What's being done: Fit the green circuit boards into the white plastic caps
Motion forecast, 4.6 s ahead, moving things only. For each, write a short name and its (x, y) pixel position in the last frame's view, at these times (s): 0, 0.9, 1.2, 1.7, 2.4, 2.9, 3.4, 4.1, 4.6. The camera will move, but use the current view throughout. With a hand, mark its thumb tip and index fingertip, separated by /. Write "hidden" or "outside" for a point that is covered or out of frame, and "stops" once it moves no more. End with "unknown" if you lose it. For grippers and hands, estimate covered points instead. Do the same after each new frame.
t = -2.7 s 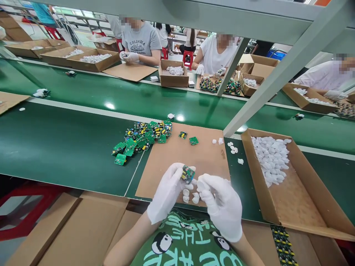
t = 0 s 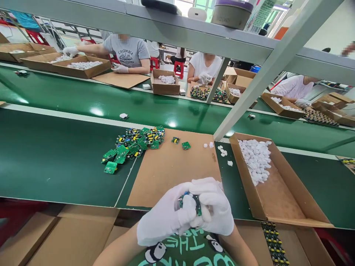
green circuit board: (190, 203) (183, 209) (177, 210) (171, 210) (173, 209) (170, 205) (180, 179) (192, 128) (192, 128)
white plastic cap: (189, 203) (183, 205) (179, 206) (172, 207) (172, 209) (175, 204) (181, 175) (192, 127) (192, 127)
green circuit board: (110, 168) (110, 168) (110, 168) (110, 168) (110, 168) (110, 168) (110, 168) (110, 168) (140, 166)
left hand: (200, 199)/(204, 207) (205, 216)/(210, 220) (206, 217)/(195, 223) (198, 215)/(184, 224) (196, 201)/(192, 228) (195, 215)/(200, 214) (180, 173)/(190, 174) (119, 167)/(108, 162) (142, 168)/(138, 160)
right hand: (193, 223)/(197, 201) (190, 226)/(186, 201) (189, 217)/(185, 201) (191, 223)/(191, 207) (191, 223)/(194, 194) (189, 210)/(180, 198) (185, 174)/(178, 167) (180, 185)/(178, 178) (187, 187)/(181, 176)

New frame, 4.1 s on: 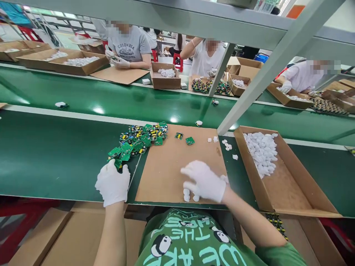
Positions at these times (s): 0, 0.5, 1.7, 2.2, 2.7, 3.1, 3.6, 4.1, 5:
green circuit board: (115, 166) (147, 162) (200, 178) (200, 178) (200, 190) (204, 198) (193, 193) (190, 199) (181, 196)
white plastic cap: hidden (201, 173) (232, 173) (222, 177) (221, 187) (214, 191) (200, 191) (197, 198) (185, 195)
left hand: (125, 164)/(114, 160) (147, 165)/(143, 157) (186, 173)/(189, 166) (193, 182)/(191, 170) (192, 183)/(197, 184) (196, 190)/(195, 200) (203, 201)/(209, 194) (206, 205)/(210, 216) (207, 211)/(205, 213)
right hand: (186, 180)/(184, 173) (194, 182)/(188, 172) (202, 179)/(195, 171) (196, 177)/(199, 173) (195, 193)/(191, 193) (196, 200)/(196, 195) (199, 208)/(193, 200) (197, 211)/(195, 203) (198, 208)/(190, 190)

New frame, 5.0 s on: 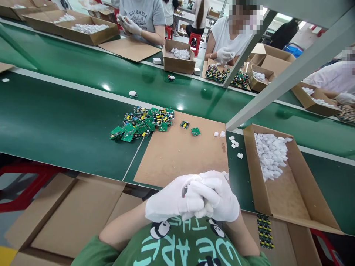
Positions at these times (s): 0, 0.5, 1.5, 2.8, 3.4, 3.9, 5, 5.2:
green circuit board: (186, 192) (193, 196) (198, 200) (194, 138) (219, 107) stops
white plastic cap: (192, 194) (191, 196) (194, 197) (194, 134) (221, 105) stops
green circuit board: hidden hidden hidden hidden hidden (148, 125) (201, 179) (199, 178)
left hand: (208, 208)/(205, 210) (203, 193)/(206, 210) (203, 196)/(206, 209) (166, 147)/(167, 141) (146, 130)/(145, 124) (151, 129)/(149, 122) (199, 177)/(206, 170) (200, 176)/(206, 168)
right hand: (198, 203)/(192, 183) (196, 205)/(201, 184) (196, 210)/(188, 177) (199, 130)/(191, 133) (200, 166)/(200, 163) (207, 175)/(203, 167) (218, 189)/(204, 173) (206, 179)/(207, 168)

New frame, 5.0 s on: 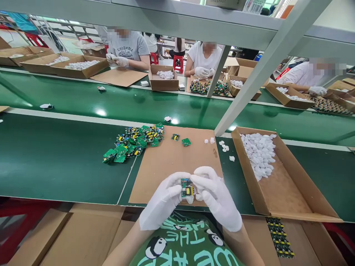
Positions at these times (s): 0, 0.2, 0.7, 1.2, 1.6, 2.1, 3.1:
green circuit board: (187, 188) (186, 187) (185, 191) (186, 198) (188, 201) (188, 209) (188, 213)
white plastic cap: (197, 185) (194, 186) (191, 192) (189, 196) (186, 201) (189, 208) (188, 214)
left hand: (185, 186)/(192, 177) (185, 185)/(192, 176) (184, 190)/(191, 172) (191, 191)/(195, 201) (194, 204)/(198, 210) (186, 192)/(197, 209) (192, 209)/(196, 221)
right hand: (201, 194)/(189, 181) (194, 187)/(192, 176) (190, 197)/(189, 192) (186, 205)/(187, 191) (189, 217)/(188, 196) (190, 221)/(184, 204) unknown

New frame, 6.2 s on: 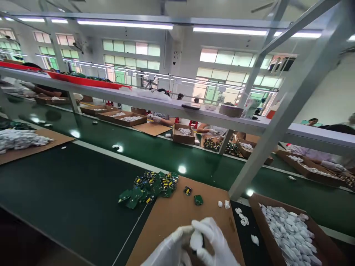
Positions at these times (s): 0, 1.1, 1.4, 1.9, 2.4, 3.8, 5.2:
green circuit board: (198, 242) (204, 177) stops
white plastic cap: (196, 241) (205, 176) stops
green circuit board: hidden (166, 215) (173, 229) (184, 240) (206, 243) (206, 262) outside
white plastic cap: hidden hidden (239, 258) (234, 255) (221, 248) (210, 263) outside
left hand: (184, 223)/(187, 221) (166, 218)/(166, 204) (173, 236)/(174, 219) (183, 248)/(182, 228) (201, 242)/(205, 226) (193, 251)/(197, 231) outside
right hand: (196, 230)/(191, 215) outside/(240, 263) (238, 246)/(234, 239) (232, 252)/(228, 250) (220, 258)/(216, 244) outside/(205, 245) outside

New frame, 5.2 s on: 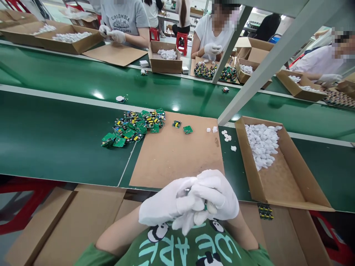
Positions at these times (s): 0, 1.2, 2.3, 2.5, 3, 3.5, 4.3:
green circuit board: (195, 199) (192, 199) (182, 199) (180, 195) (192, 206) (186, 196) (195, 115)
white plastic cap: (195, 198) (190, 195) (187, 199) (187, 196) (189, 202) (183, 192) (197, 113)
left hand: (207, 200)/(206, 213) (200, 193)/(203, 207) (198, 216)/(197, 218) (200, 207)/(196, 211) (198, 209)/(201, 217) (195, 204)/(200, 212) (123, 146)/(120, 137)
right hand: (196, 214)/(188, 192) (192, 202)/(193, 181) (195, 218)/(182, 184) (192, 219)/(181, 183) (194, 215)/(188, 195) (184, 211)/(181, 182) (190, 112)/(193, 110)

